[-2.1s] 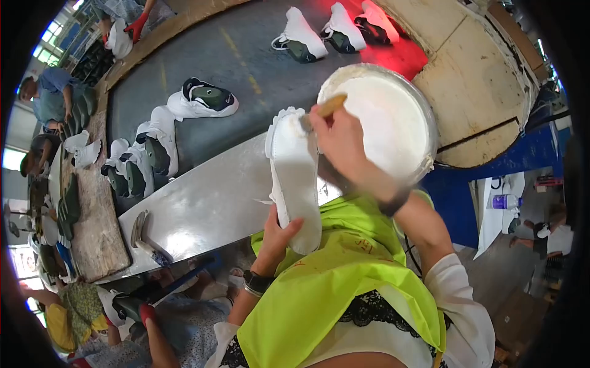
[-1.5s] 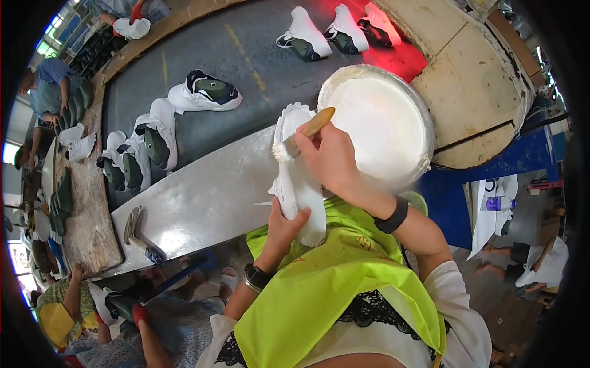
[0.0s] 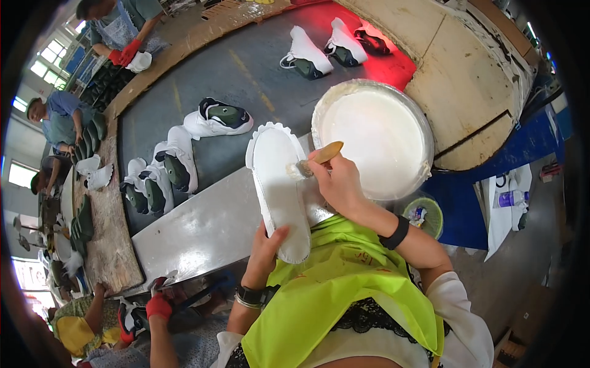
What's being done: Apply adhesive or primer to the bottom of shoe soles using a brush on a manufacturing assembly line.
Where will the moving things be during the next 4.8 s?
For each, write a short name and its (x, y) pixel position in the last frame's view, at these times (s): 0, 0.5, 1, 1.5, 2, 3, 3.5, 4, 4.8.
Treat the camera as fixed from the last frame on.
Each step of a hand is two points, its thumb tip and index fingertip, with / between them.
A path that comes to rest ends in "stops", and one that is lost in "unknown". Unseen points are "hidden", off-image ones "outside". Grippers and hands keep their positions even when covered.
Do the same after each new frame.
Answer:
wooden-handled brush: (315, 159) (366, 105) (381, 102) (371, 90) (355, 93) (335, 125) (337, 116) (298, 130) (263, 129)
white sneaker on green last: (280, 191) (267, 100) (264, 62) (272, 55) stops
white sneaker on green last: (218, 120) (218, 120) (218, 120) (209, 119) (233, 151) (245, 194) (267, 208) (269, 211) (271, 214)
left hand: (285, 229)/(285, 214) (270, 127)/(270, 126) (285, 67)/(250, 69) (236, 102)/(213, 128) (237, 155)/(234, 148) (244, 231)/(228, 212) (271, 251)/(262, 225) (276, 253)/(259, 224) (283, 250)/(261, 222)
right hand: (311, 156)/(312, 152) (362, 107)/(363, 103) (382, 103)/(382, 97) (371, 87)/(370, 84) (350, 92)/(346, 84) (332, 127)/(336, 125) (330, 120)/(332, 113) (289, 136)/(295, 132) (256, 134)/(268, 129)

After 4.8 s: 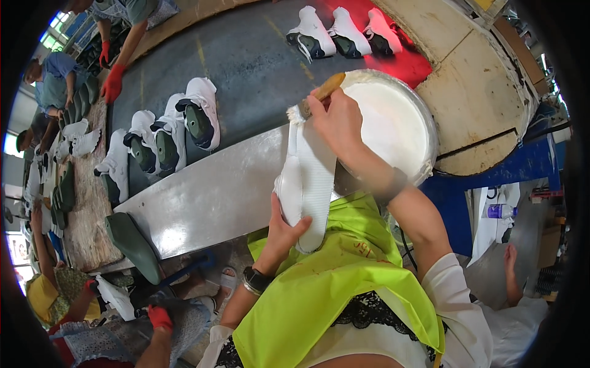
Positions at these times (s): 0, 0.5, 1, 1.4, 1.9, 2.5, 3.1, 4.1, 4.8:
wooden-handled brush: (316, 97) (321, 100) (317, 109) (340, 147) (347, 151) (400, 121) (398, 135) (432, 174) (428, 180)
white sneaker on green last: (307, 179) (306, 182) (300, 186) (287, 187) (277, 178) (271, 32) (286, 37) stops
white sneaker on green last: (200, 113) (200, 113) (200, 113) (200, 113) (200, 113) (200, 113) (206, 111) (247, 102) (249, 126)
left hand: (310, 218)/(284, 189) (309, 221)/(281, 191) (301, 225)/(276, 195) (288, 228)/(269, 198) (274, 215)/(267, 188) (291, 40)/(253, 38) (215, 108)/(199, 113) (230, 121)/(235, 84) (228, 134)/(239, 109)
right hand: (311, 99)/(319, 98) (320, 100)/(320, 100) (310, 114)/(314, 114) (337, 148)/(343, 145) (344, 154)/(348, 149) (398, 124)/(398, 118) (396, 136)/(395, 130) (424, 176)/(423, 166) (420, 183)/(420, 173)

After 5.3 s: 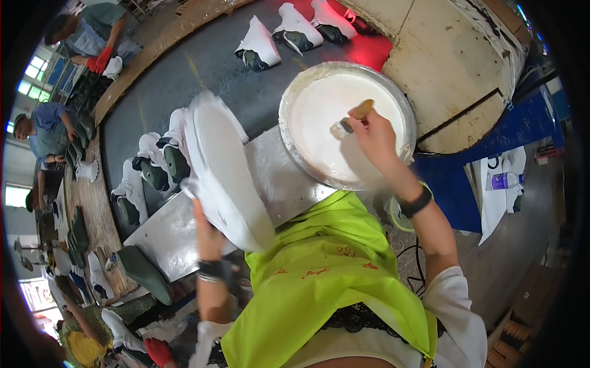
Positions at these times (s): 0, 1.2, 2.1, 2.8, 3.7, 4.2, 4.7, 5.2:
wooden-handled brush: (353, 118) (320, 150) (250, 150) (248, 169) (280, 210) (282, 172) (226, 159) (338, 124)
white sneaker on green last: (226, 173) (281, 205) (292, 211) (285, 216) (269, 213) (241, 221) (238, 226) (207, 94)
left hand: (213, 204)/(208, 183) (265, 211)/(288, 207) (268, 205)/(296, 202) (266, 208)/(293, 206) (252, 215)/(276, 208) (234, 227)/(255, 220) (224, 233)/(243, 224) (192, 102)/(211, 95)
right hand: (350, 120)/(353, 116) (310, 154)/(314, 149) (250, 156)/(254, 148) (249, 179)/(250, 170) (277, 212)/(278, 205) (273, 172)/(277, 167) (222, 166)/(232, 163) (333, 127)/(336, 122)

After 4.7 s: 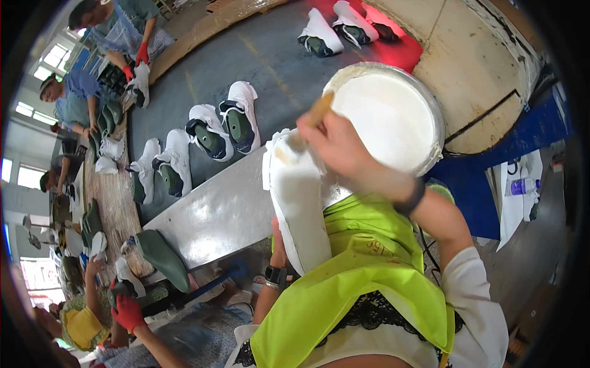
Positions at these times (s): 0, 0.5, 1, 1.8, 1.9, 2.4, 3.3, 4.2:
wooden-handled brush: (307, 125) (402, 107) (417, 109) (411, 125) (413, 128) (396, 125) (373, 110) (308, 122)
white sneaker on green last: (298, 200) (278, 70) (280, 49) (286, 41) stops
white sneaker on green last: (241, 117) (241, 117) (241, 117) (247, 116) (251, 123) (288, 185) (285, 192) (298, 192)
left hand: (275, 211)/(294, 204) (255, 81)/(273, 77) (274, 58)/(264, 68) (237, 107)/(240, 117) (238, 114)/(247, 120) (292, 226)/(257, 202) (281, 235)/(280, 222) (295, 236)/(280, 212)
right hand: (305, 130)/(310, 131) (399, 109)/(400, 106) (416, 110)/(415, 106) (408, 129)/(405, 123) (410, 131)/(407, 125) (393, 124)/(392, 119) (369, 115)/(369, 108) (299, 130)/(305, 124)

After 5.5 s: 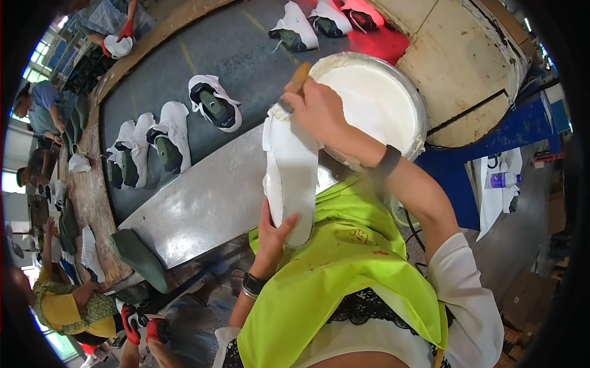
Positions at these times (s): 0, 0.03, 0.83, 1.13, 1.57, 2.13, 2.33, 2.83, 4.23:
wooden-handled brush: (290, 89) (297, 89) (340, 138) (372, 115) (375, 101) (381, 118) (380, 126) (345, 105) (269, 108)
white sneaker on green last: (291, 175) (290, 175) (257, 154) (244, 43) (257, 34) stops
white sneaker on green last: (215, 103) (215, 103) (215, 103) (215, 103) (215, 103) (212, 105) (215, 173) (205, 181) (237, 183)
left hand: (295, 218)/(278, 196) (294, 218)/(277, 197) (256, 191)/(263, 181) (260, 59)/(250, 65) (277, 63)/(239, 43) (205, 114)/(211, 118) (200, 195)/(207, 193) (214, 215)/(175, 191) (252, 229)/(249, 207)
right hand: (291, 107)/(296, 107) (293, 102)/(300, 102) (335, 141)/(336, 135) (368, 117)/(368, 114) (372, 103)/(372, 99) (376, 122)/(374, 115) (374, 129)/(373, 120) (342, 108)/(345, 104) (262, 114)/(267, 108)

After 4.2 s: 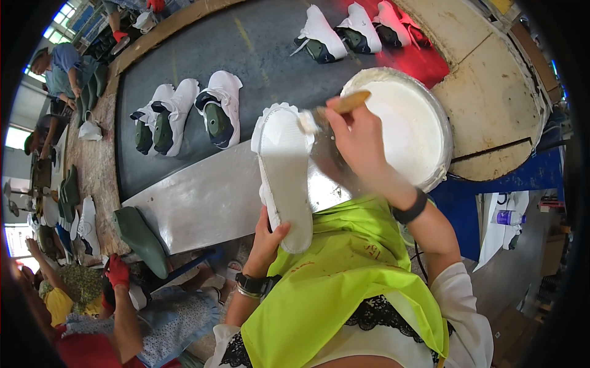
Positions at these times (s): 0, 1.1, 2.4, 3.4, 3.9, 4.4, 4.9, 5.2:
wooden-handled brush: (334, 109) (287, 108) (299, 110) (393, 115) (384, 138) (383, 128) (389, 115) (354, 118)
white sneaker on green last: (285, 177) (291, 186) (269, 183) (283, 36) (284, 42) stops
white sneaker on green last: (219, 109) (219, 109) (219, 109) (219, 109) (222, 100) (223, 165) (233, 178) (267, 191)
left hand: (287, 224)/(282, 201) (302, 219)/(281, 195) (274, 226)/(271, 204) (305, 48)/(265, 50) (232, 102)/(214, 110) (228, 201)/(194, 184) (237, 205)/(211, 173) (270, 229)/(254, 199)
right hand: (327, 114)/(330, 109) (287, 109)/(289, 104) (295, 117)/(299, 111) (388, 118)/(387, 112) (385, 139)/(381, 132) (382, 131)/(383, 124) (384, 116)/(384, 111) (346, 121)/(347, 115)

